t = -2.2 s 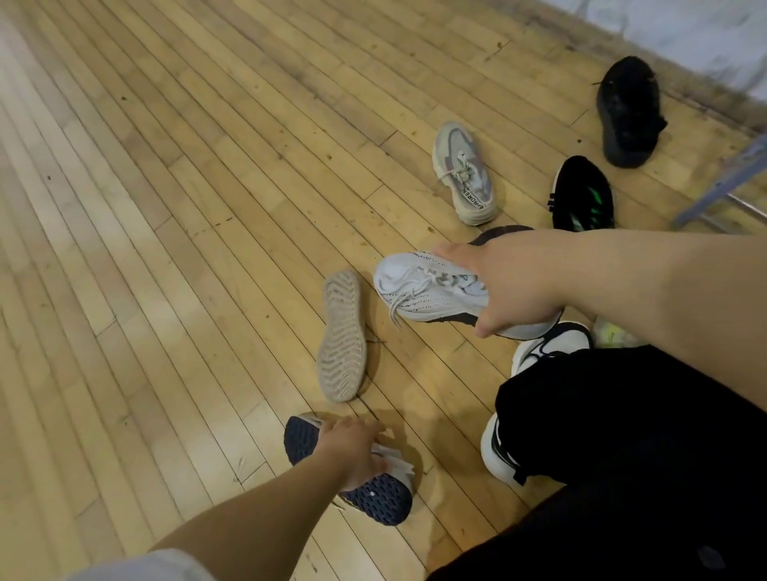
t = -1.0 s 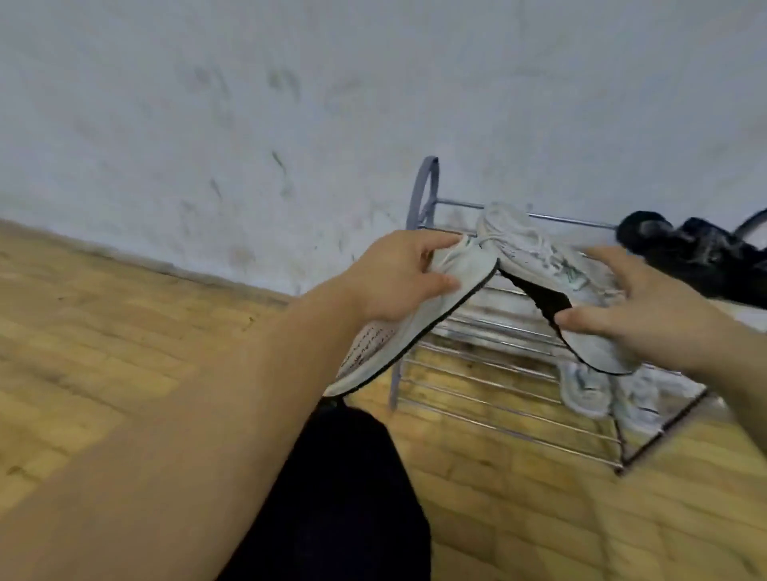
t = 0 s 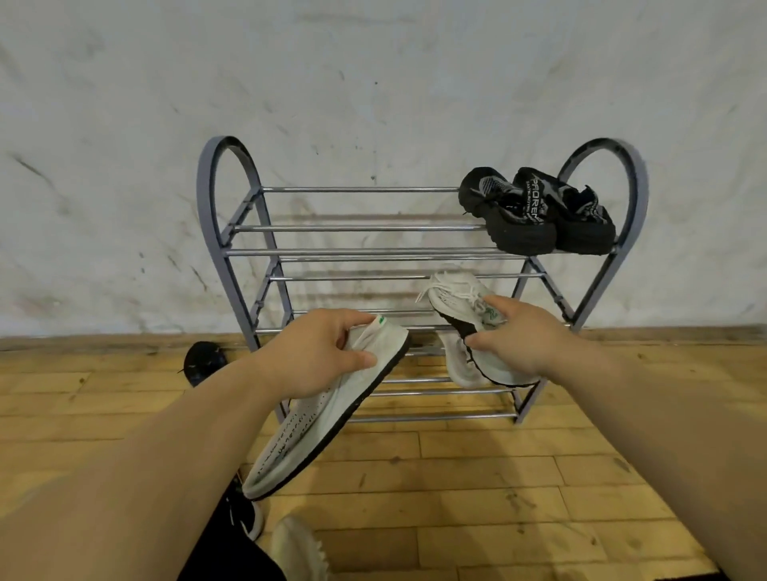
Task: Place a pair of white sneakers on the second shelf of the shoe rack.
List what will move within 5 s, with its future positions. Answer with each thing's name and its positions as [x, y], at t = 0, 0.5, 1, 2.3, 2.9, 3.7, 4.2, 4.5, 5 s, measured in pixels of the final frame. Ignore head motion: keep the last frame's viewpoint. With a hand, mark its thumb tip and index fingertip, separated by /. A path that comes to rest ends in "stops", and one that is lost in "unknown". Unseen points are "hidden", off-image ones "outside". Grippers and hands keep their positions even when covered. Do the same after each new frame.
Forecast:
white sneaker with green heel tab: [477, 323] [459, 298] [481, 281] [481, 281] [474, 297] [467, 298] [479, 290] [487, 287] [488, 289]
white sneaker with green heel tab: [330, 405] [344, 394] [383, 392] [523, 326] [537, 310] [517, 299] [524, 291] [533, 290] [536, 291]
left hand: [376, 355]/[379, 314] [383, 352]/[386, 310] [416, 368]/[436, 318] [529, 350]/[493, 306] [516, 342]/[497, 295] [486, 345]/[471, 288] [498, 330]/[478, 280] [504, 323]/[480, 280] [517, 340]/[482, 288]
right hand: [463, 336]/[483, 291] [438, 307]/[470, 279] [444, 371]/[430, 314] [582, 406]/[570, 327] [573, 371]/[562, 325] [521, 333]/[528, 287] [538, 321]/[540, 287] [536, 320]/[543, 288] [543, 334]/[552, 291]

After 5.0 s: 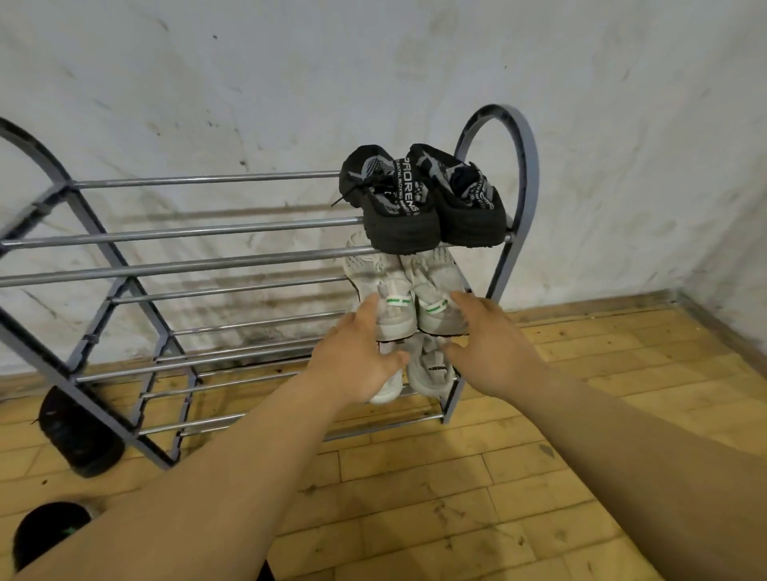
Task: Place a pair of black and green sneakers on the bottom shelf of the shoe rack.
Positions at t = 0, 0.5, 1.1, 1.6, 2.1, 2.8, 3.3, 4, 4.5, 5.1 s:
black and green sneaker: hidden hidden outside outside outside [175, 408] outside outside outside outside
black and green sneaker: [50, 533] [50, 533] [50, 533] [50, 533] [50, 533] [50, 533] [50, 533] [50, 533] [59, 563] [76, 527]
left hand: [412, 352]/[374, 292] [629, 441]/[595, 355] outside outside outside [152, 405]/[176, 302] outside outside outside outside/[60, 568]
right hand: [442, 341]/[451, 288] [708, 421]/[692, 353] outside outside outside outside/[267, 401] outside outside/[31, 489] outside/[103, 561] [131, 558]/[110, 547]

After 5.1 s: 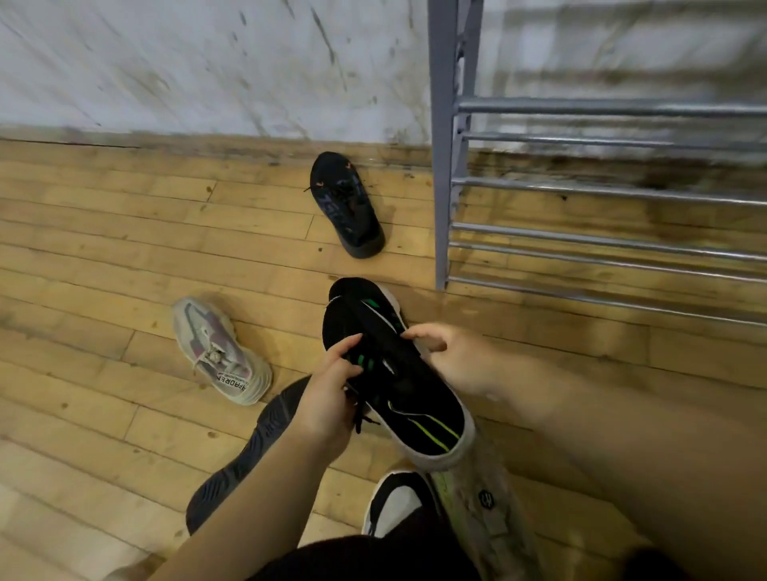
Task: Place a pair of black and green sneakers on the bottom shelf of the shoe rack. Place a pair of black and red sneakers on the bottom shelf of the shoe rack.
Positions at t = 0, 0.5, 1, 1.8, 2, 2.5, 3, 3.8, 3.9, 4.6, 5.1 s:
black and green sneaker: [395, 381] [646, 456] [763, 418] [707, 328] [746, 318] [740, 305] [762, 301] stops
black and green sneaker: [374, 305] outside outside outside outside outside outside outside stops
black and red sneaker: [653, 565] [653, 565] [653, 565] [653, 565] [653, 565] [653, 565] [653, 565] [653, 565] [653, 565] outside outside
left hand: [355, 372]/[364, 338] [636, 441]/[673, 372] outside [709, 388]/[704, 330] [735, 341]/[732, 290] [764, 364]/[723, 309] outside/[734, 294] [758, 437]/[720, 370] [718, 500]/[700, 440] outside outside
right hand: [427, 357]/[403, 336] outside outside outside outside outside outside outside [756, 576]/[757, 543] outside outside

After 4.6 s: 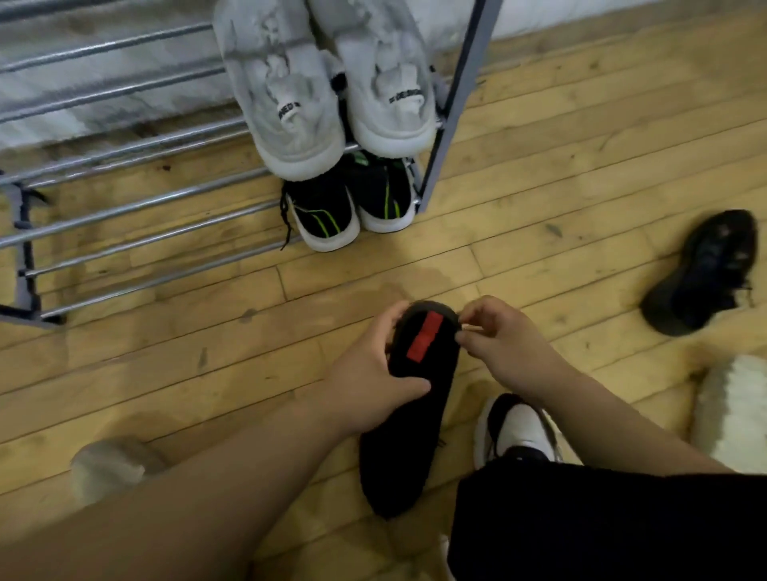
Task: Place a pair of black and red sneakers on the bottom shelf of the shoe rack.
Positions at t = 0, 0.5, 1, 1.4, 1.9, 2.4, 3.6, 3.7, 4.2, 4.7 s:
black and red sneaker: [407, 407] [481, 365] [480, 368] [325, 396] hidden hidden outside outside outside outside
left hand: [428, 386]/[408, 304] [508, 369]/[491, 286] [483, 390]/[471, 326] [359, 441]/[341, 323] unknown
right hand: [457, 336]/[459, 328] [556, 310]/[559, 290] [543, 306]/[547, 285] [419, 320]/[409, 289] unknown

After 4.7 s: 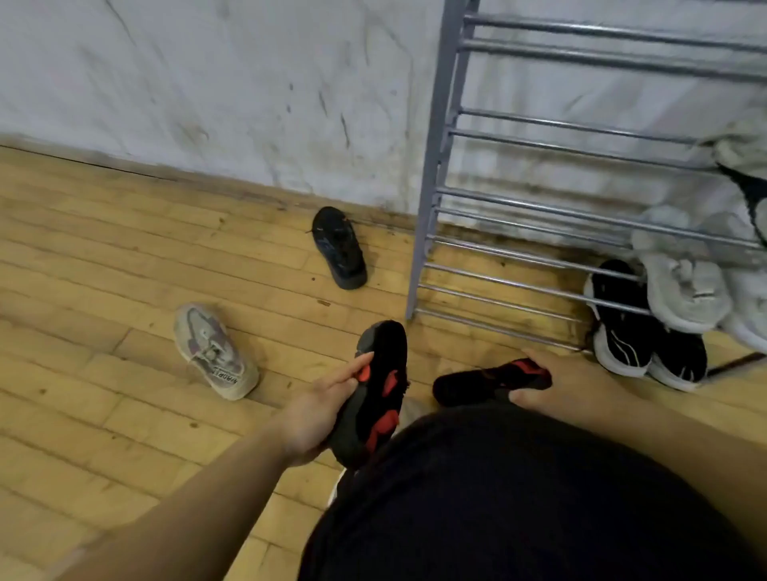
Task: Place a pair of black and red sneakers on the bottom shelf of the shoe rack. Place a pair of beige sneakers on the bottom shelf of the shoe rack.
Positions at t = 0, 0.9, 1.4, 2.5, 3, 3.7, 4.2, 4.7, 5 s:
black and red sneaker: [491, 383] [560, 351] [547, 289] [528, 282] [503, 299] stops
black and red sneaker: [373, 393] [461, 353] [470, 287] [455, 271] [448, 285] stops
beige sneaker with lime stripe: [423, 469] [423, 469] [423, 469] [423, 469] [423, 469] [373, 327] [238, 365] [167, 506] [137, 475]
left hand: [352, 380]/[374, 358] [444, 376]/[440, 332] [474, 342]/[464, 294] [454, 317]/[444, 279] [431, 386]/[425, 355] [339, 315]/[343, 274] [139, 328]/[115, 227] [13, 485]/outside [81, 567]/[44, 533]
right hand: [506, 396]/[513, 360] [536, 423]/[559, 370] [511, 342]/[546, 304] [493, 336]/[524, 297] [473, 392]/[474, 361] [374, 306]/[354, 281] [244, 311]/[168, 257] [162, 446]/[72, 407] [120, 430]/[37, 412]

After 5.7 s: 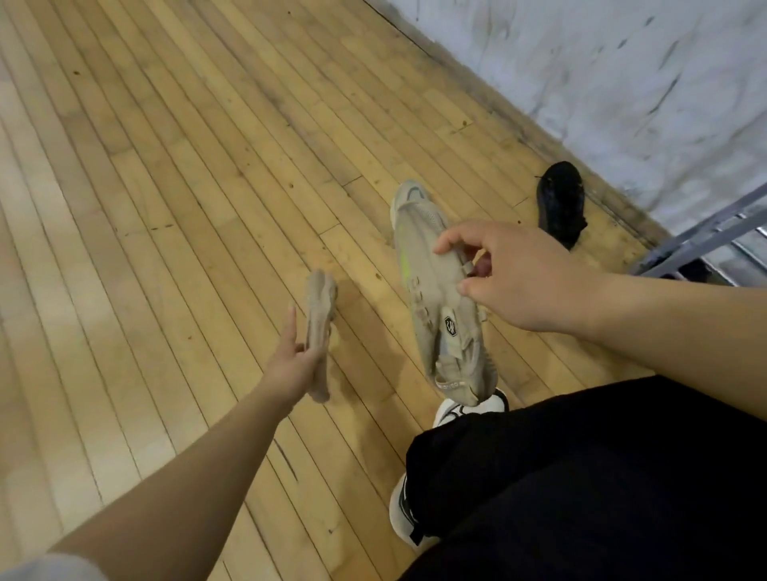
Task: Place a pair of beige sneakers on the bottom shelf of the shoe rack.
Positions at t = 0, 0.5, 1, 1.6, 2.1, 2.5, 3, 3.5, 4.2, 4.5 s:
beige sneaker with lime stripe: [441, 300] [502, 291] outside outside outside outside outside outside outside outside
beige sneaker with lime stripe: [319, 335] [391, 313] [752, 183] outside outside outside outside outside outside outside
left hand: [323, 345]/[287, 304] [363, 303]/[375, 265] [619, 168]/[693, 153] outside outside outside outside outside outside outside
right hand: [458, 281]/[433, 251] [519, 266]/[498, 232] outside outside outside outside outside outside outside outside

